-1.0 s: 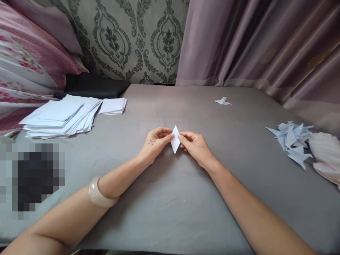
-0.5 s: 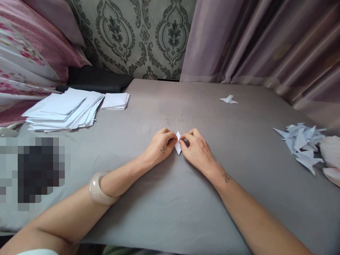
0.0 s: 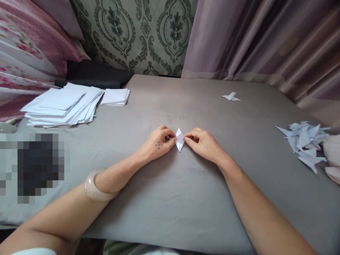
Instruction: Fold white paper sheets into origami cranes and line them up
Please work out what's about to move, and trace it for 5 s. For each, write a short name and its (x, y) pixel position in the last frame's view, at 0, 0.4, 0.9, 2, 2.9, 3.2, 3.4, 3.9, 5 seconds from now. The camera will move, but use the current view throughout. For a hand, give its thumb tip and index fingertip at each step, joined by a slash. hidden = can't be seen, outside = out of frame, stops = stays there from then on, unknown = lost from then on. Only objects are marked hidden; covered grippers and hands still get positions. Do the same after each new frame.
left hand: (176, 139)/(176, 140) (175, 137)/(175, 140) (176, 137)/(174, 141) (173, 140)/(178, 141) (166, 147)/(177, 144) (164, 144)/(176, 140) (166, 144)/(175, 143) (169, 144)/(179, 141) (169, 142)/(181, 141)
right hand: (186, 139)/(182, 141) (185, 137)/(183, 139) (184, 136)/(184, 140) (185, 140)/(178, 140) (188, 145)/(179, 143) (190, 147)/(179, 141) (190, 146)/(179, 140) (192, 145)/(180, 142) (193, 144)/(185, 140)

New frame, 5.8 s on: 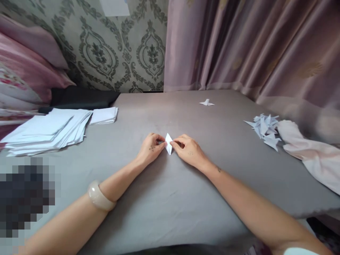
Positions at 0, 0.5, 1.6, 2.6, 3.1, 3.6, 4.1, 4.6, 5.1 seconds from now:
partly folded white paper crane: (169, 144) (166, 131) (163, 131) (165, 130) (162, 133) (162, 135) (162, 134) (162, 135) (164, 139)
left hand: (166, 142)/(164, 142) (158, 131)/(158, 129) (161, 133)/(161, 131) (162, 133)/(163, 130) (163, 136)/(162, 134) (164, 135)/(161, 137) (163, 135)/(159, 136) (164, 135)/(163, 136) (166, 137)/(165, 139)
right hand: (172, 143)/(170, 145) (170, 129)/(170, 130) (168, 131)/(166, 132) (168, 130)/(166, 131) (165, 133)/(165, 135) (166, 136)/(163, 136) (163, 136)/(161, 134) (163, 136)/(163, 134) (164, 132)/(164, 133)

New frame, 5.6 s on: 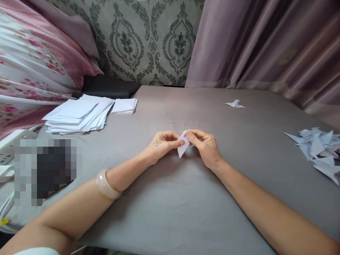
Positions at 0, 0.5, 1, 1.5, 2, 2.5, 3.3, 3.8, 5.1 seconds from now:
left hand: (186, 142)/(182, 143) (188, 146)/(185, 146) (186, 148)/(180, 150) (188, 143)/(185, 148) (181, 136)/(178, 141) (177, 140)/(176, 144) (178, 143)/(178, 144) (177, 140)/(175, 144) (178, 141)/(174, 144)
right hand: (185, 134)/(183, 136) (186, 134)/(184, 140) (189, 130)/(182, 136) (184, 134)/(185, 142) (183, 135)/(183, 136) (185, 140)/(183, 140) (187, 142)/(184, 145) (186, 140)/(186, 143) (184, 139)/(187, 144)

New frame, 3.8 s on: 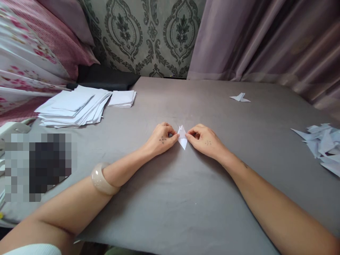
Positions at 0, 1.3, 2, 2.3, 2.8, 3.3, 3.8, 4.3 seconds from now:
left hand: (178, 135)/(176, 139) (179, 136)/(174, 139) (175, 143)/(179, 142) (175, 143)/(180, 143) (173, 142)/(177, 144) (168, 138)/(178, 142) (173, 141)/(180, 141) (185, 143)/(183, 141)
right hand: (187, 135)/(187, 139) (186, 134)/(189, 139) (194, 136)/(185, 133) (191, 142)/(181, 139) (193, 142)/(183, 139) (187, 145)/(180, 141) (194, 144)/(184, 141) (197, 139)/(188, 136)

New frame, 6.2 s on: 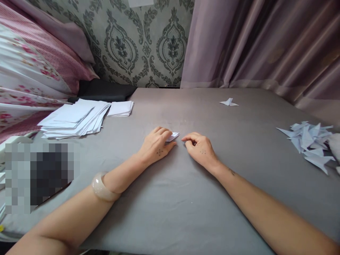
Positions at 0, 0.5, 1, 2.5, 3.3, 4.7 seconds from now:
partly folded white paper crane: (172, 137) (170, 131) (179, 140) (176, 139) stops
left hand: (175, 141)/(173, 137) (169, 133)/(169, 135) (177, 136)/(178, 142) (172, 141)/(173, 142) (174, 140)/(170, 145) (173, 141)/(169, 145)
right hand: (189, 142)/(181, 142) (188, 142)/(181, 141) (182, 137)/(186, 134) (182, 141)/(180, 145) (181, 140)/(182, 144) (183, 144)/(177, 144)

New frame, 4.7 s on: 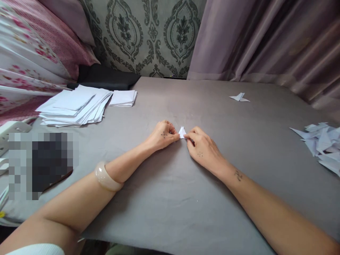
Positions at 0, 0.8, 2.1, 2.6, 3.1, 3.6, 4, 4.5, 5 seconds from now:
partly folded white paper crane: (182, 133) (184, 133) (188, 136) (188, 137) (183, 133) (185, 135) (185, 139) stops
left hand: (178, 135)/(175, 140) (181, 139)/(184, 139) (184, 135)/(185, 137) (184, 135)/(186, 135) (183, 138)/(181, 131) (184, 142)/(186, 142) (184, 140)/(177, 138) (184, 139)/(183, 135) (189, 132)/(186, 134)
right hand: (190, 140)/(182, 139) (191, 145)/(183, 144) (197, 143)/(187, 145) (197, 143)/(188, 146) (197, 141)/(189, 135) (196, 142)/(186, 139) (187, 142)/(191, 142) (189, 143)/(189, 137) (189, 143)/(189, 137)

